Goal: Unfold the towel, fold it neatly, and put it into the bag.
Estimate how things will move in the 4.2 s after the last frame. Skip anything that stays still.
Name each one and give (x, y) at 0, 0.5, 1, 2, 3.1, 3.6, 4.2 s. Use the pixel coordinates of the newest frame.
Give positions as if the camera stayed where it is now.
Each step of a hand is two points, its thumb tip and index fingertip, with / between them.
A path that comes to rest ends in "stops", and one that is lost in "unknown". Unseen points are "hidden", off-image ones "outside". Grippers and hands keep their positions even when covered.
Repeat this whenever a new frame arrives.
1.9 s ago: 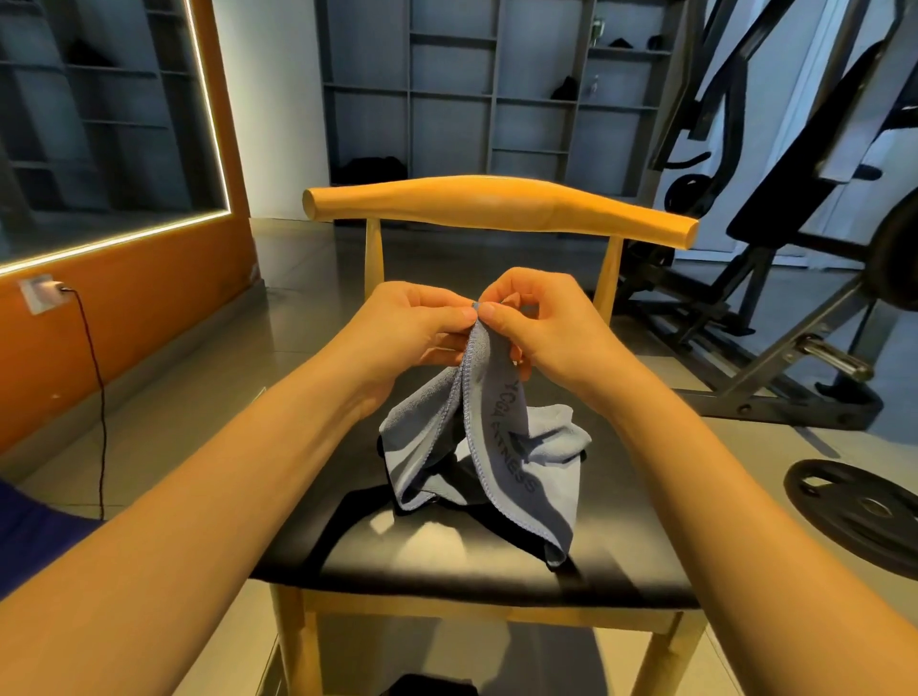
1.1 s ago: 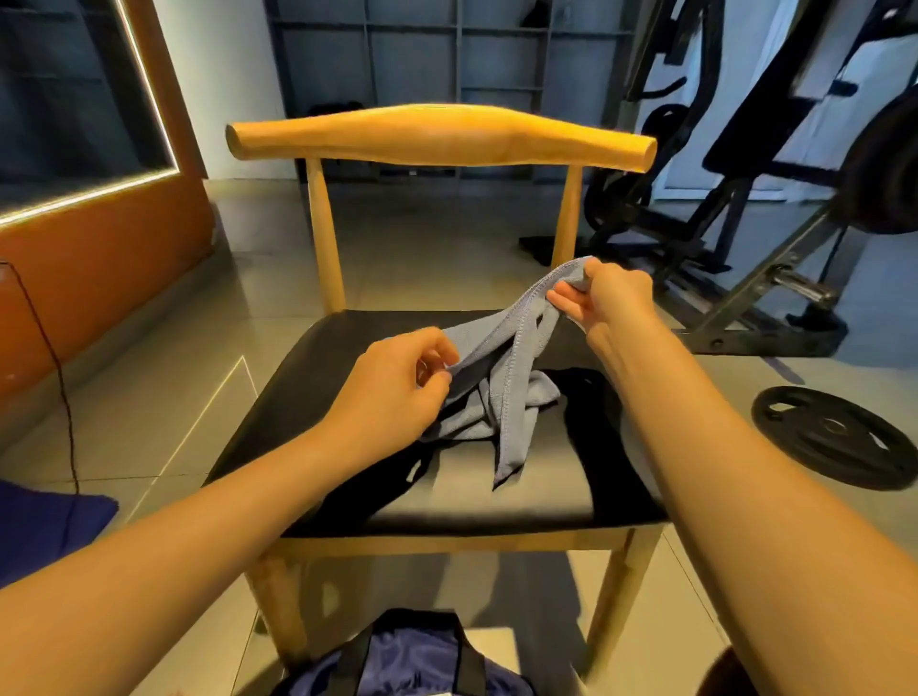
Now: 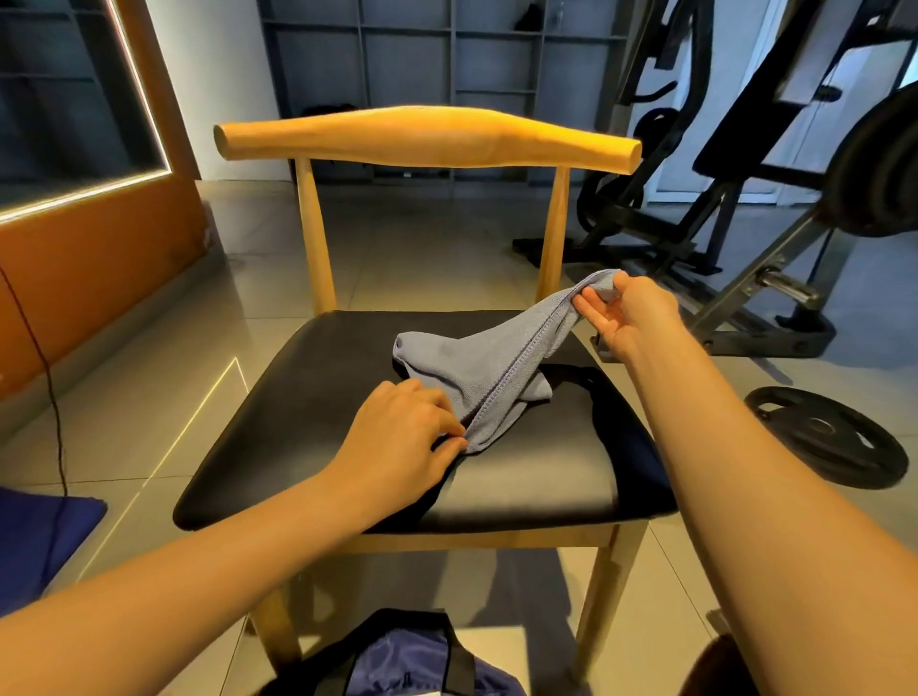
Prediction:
light blue towel: (488, 366) (490, 366) (445, 293) (419, 256) (394, 235) (395, 291) (388, 460)
left hand: (469, 440)/(464, 439) (421, 401)/(418, 409) (297, 212)/(310, 213) (237, 116)/(243, 119) (160, 57)/(186, 56) (216, 275)/(237, 282) (249, 538)/(252, 543)
right hand: (607, 281)/(601, 282) (619, 277)/(608, 277) (606, 185)/(600, 195) (586, 94)/(568, 129) outside/(560, 4) (553, 271)/(548, 269) (550, 517)/(552, 532)

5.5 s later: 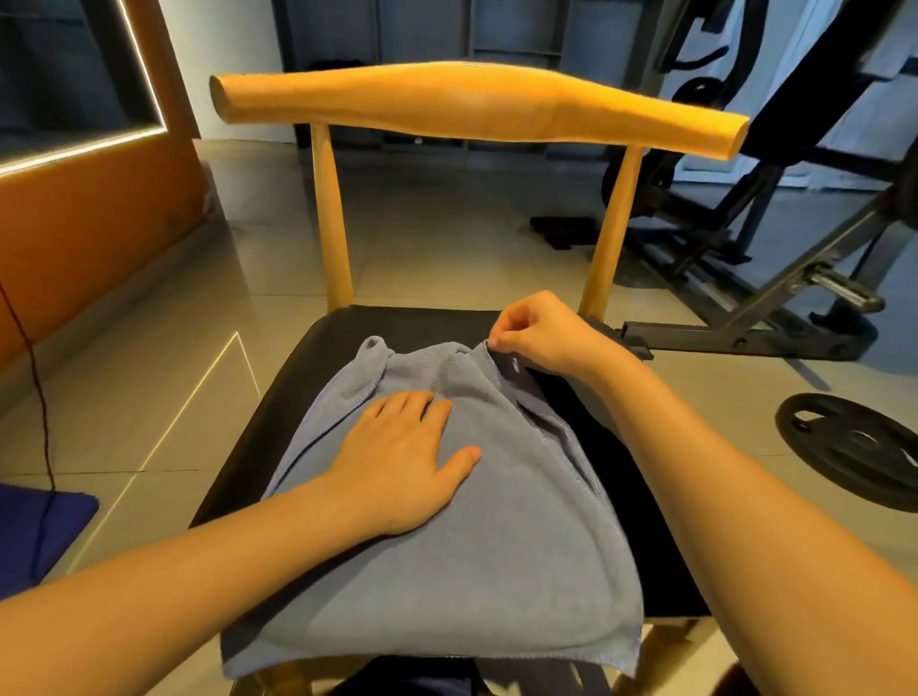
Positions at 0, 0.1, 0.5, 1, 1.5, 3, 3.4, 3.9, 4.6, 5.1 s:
light blue towel: (459, 509) (457, 511) (462, 503) (459, 503) (442, 499) (440, 490) (435, 486) (438, 482) (451, 440) (449, 402)
left hand: (481, 445)/(453, 403) (482, 444)/(449, 414) (482, 441)/(450, 371) (478, 443)/(450, 370) (399, 328)/(403, 333) (357, 320)/(352, 340) (337, 341)/(335, 346) (343, 334)/(338, 343) (348, 306)/(350, 313) (309, 252)/(316, 255)
right hand: (492, 342)/(493, 350) (511, 336)/(512, 346) (557, 329)/(566, 343) (556, 349)/(572, 357) (498, 372)/(500, 376) (486, 376)/(478, 355) (493, 370)/(487, 359) (538, 358)/(560, 359) (562, 314)/(561, 318) (599, 268)/(592, 273)

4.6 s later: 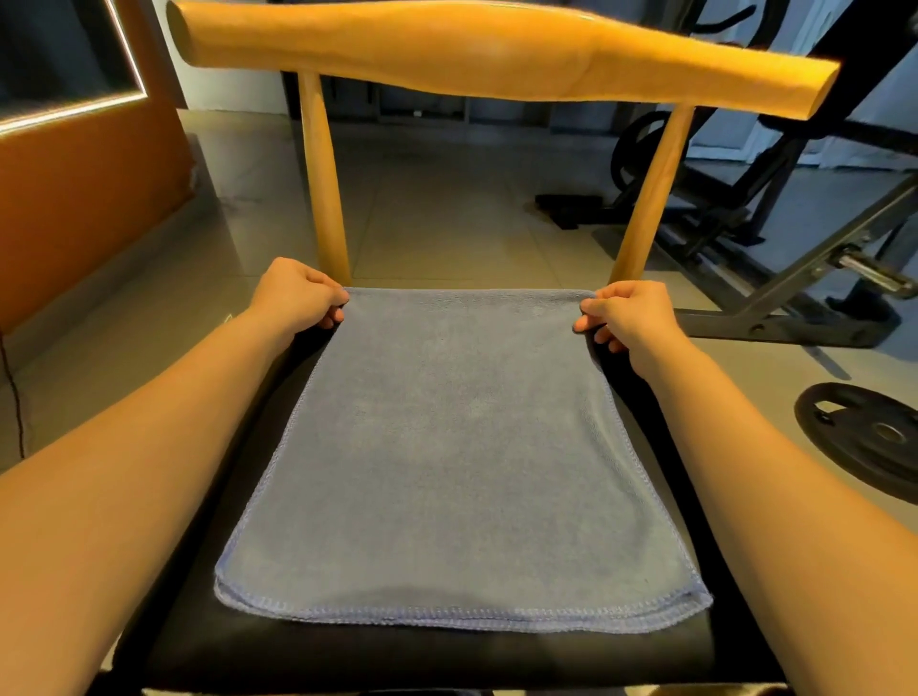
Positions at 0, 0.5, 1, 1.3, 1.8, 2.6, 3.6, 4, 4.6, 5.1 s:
light blue towel: (463, 445) (466, 409) (464, 496) (458, 509) (459, 510) (496, 488) (510, 446) (487, 444) (472, 463) (469, 461)
left hand: (346, 293)/(348, 301) (297, 230)/(306, 233) (225, 422)/(237, 421) (224, 525)/(225, 535) (235, 555)/(231, 573) (605, 434)/(594, 425) (457, 419)/(418, 422) (388, 445)/(374, 440) (380, 557)/(401, 507) (382, 559)/(404, 516)
right hand: (589, 302)/(588, 308) (650, 251)/(640, 257) (701, 409)/(698, 413) (696, 523)/(683, 536) (701, 542)/(703, 567) (628, 424)/(635, 406) (664, 380)/(654, 371) (614, 320)/(625, 294) (463, 610)/(481, 575) (497, 574)/(497, 572)

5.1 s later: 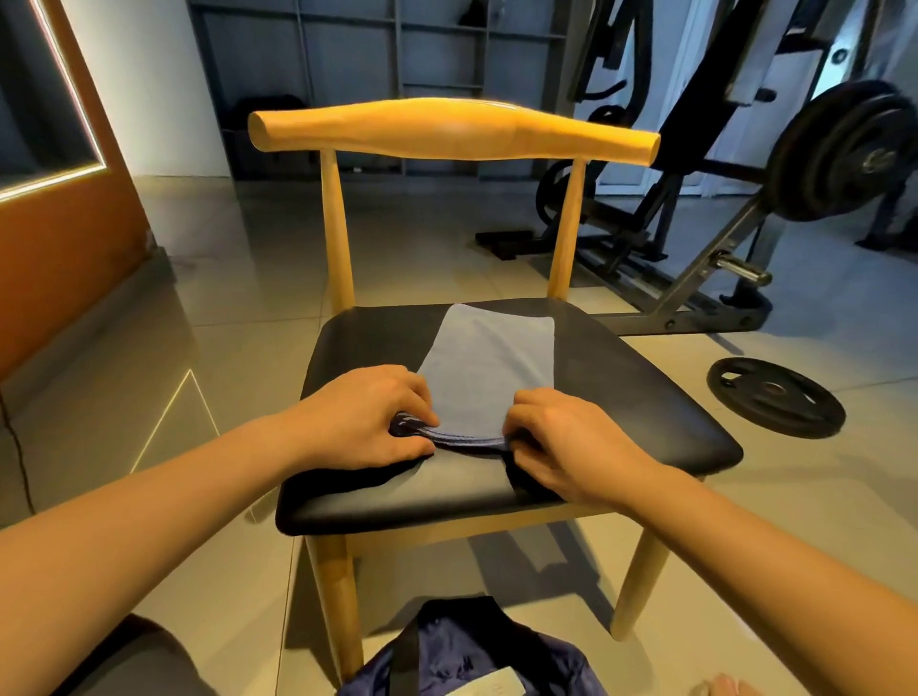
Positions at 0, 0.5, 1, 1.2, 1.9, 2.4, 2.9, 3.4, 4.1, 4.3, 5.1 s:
light blue towel: (485, 376) (483, 376) (482, 388) (481, 389) (482, 389) (489, 385) (483, 389) (485, 387) (481, 391) (480, 394) (477, 399)
left hand: (441, 440)/(446, 424) (413, 418)/(422, 412) (423, 417)/(422, 432) (423, 417)/(401, 438) (432, 438)/(440, 413) (425, 395)/(413, 426) (433, 403)/(426, 406) (433, 407)/(431, 408) (442, 389)/(444, 392) (449, 427)/(447, 393) (444, 379)/(433, 385)
right hand: (512, 438)/(511, 442) (516, 424)/(532, 436) (529, 430)/(554, 455) (529, 430)/(553, 451) (545, 447)/(538, 445) (555, 415)/(569, 439) (547, 422)/(542, 421) (540, 424)/(554, 432) (542, 402)/(543, 411) (527, 433)/(537, 416) (536, 399)/(540, 403)

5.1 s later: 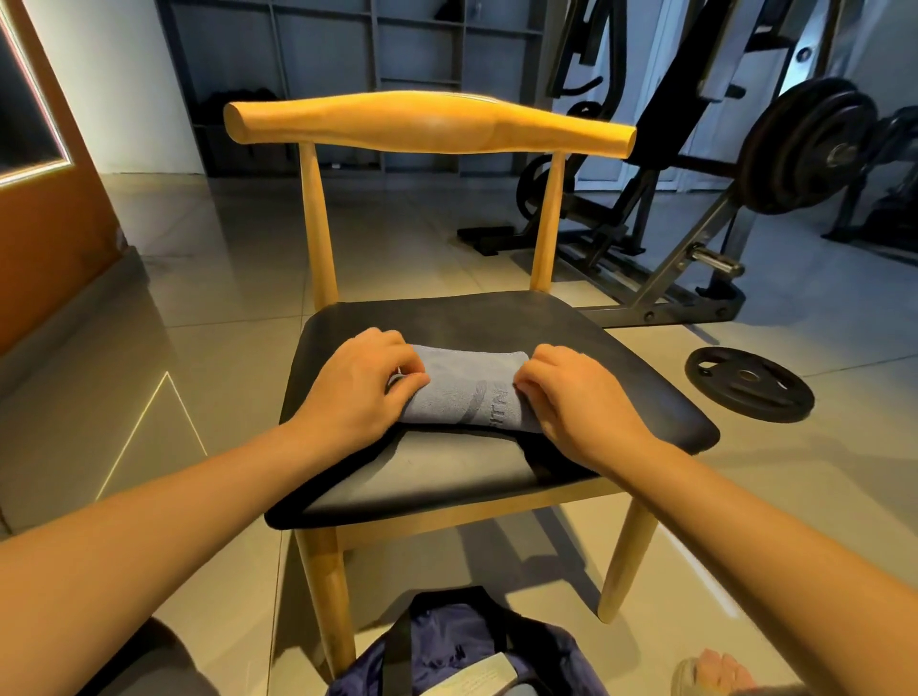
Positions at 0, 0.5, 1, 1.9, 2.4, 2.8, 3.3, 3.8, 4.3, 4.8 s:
light blue towel: (463, 389) (465, 392) (459, 391) (457, 374) (463, 379) (513, 453) (559, 679) outside outside outside
navy duffel bag: (466, 649) (466, 649) (466, 649) (466, 649) (466, 649) (466, 649) (466, 649) outside outside outside
left hand: (431, 371)/(420, 377) (425, 382)/(424, 386) (430, 360)/(428, 367) (446, 337)/(428, 377) (450, 338)/(422, 363) (497, 374)/(479, 392) (552, 579)/(507, 579) outside/(470, 687) (447, 683)/(427, 689) (466, 640)/(455, 652)
right hand: (522, 388)/(525, 392) (517, 386)/(540, 413) (492, 390)/(496, 383) (488, 346)/(484, 367) (487, 356)/(483, 360) (499, 422)/(499, 379) (518, 663)/(514, 630) outside outside outside

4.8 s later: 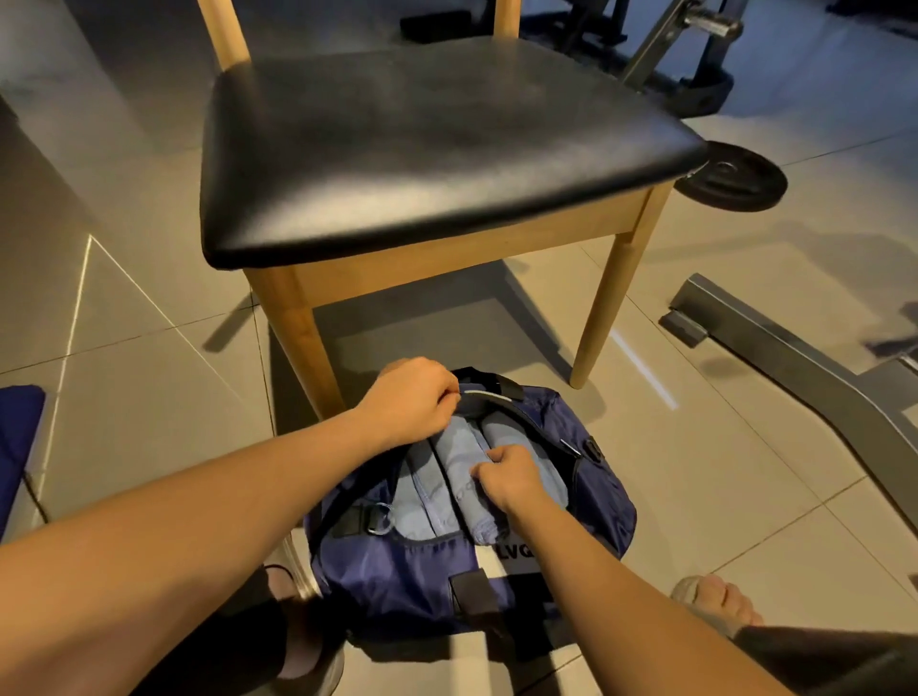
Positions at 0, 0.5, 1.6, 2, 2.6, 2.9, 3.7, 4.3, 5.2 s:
light blue towel: (466, 474) (472, 497) (484, 510) (486, 504) (484, 483) hidden hidden hidden hidden
left hand: (453, 394)/(444, 406) (474, 473)/(459, 438) (491, 500)/(473, 441) (488, 530)/(468, 454) (489, 502)/(468, 449) (471, 464)/(466, 457) (512, 454)/(479, 438) (597, 398)/(580, 407) (539, 407)/(529, 401)
right hand: (478, 475)/(498, 463) (486, 487)/(515, 498) (514, 551)/(510, 514) (510, 544)/(507, 513) (519, 510)/(511, 473) (521, 469)/(505, 448) (602, 434)/(619, 449) (629, 403)/(621, 410) (669, 417)/(660, 425)

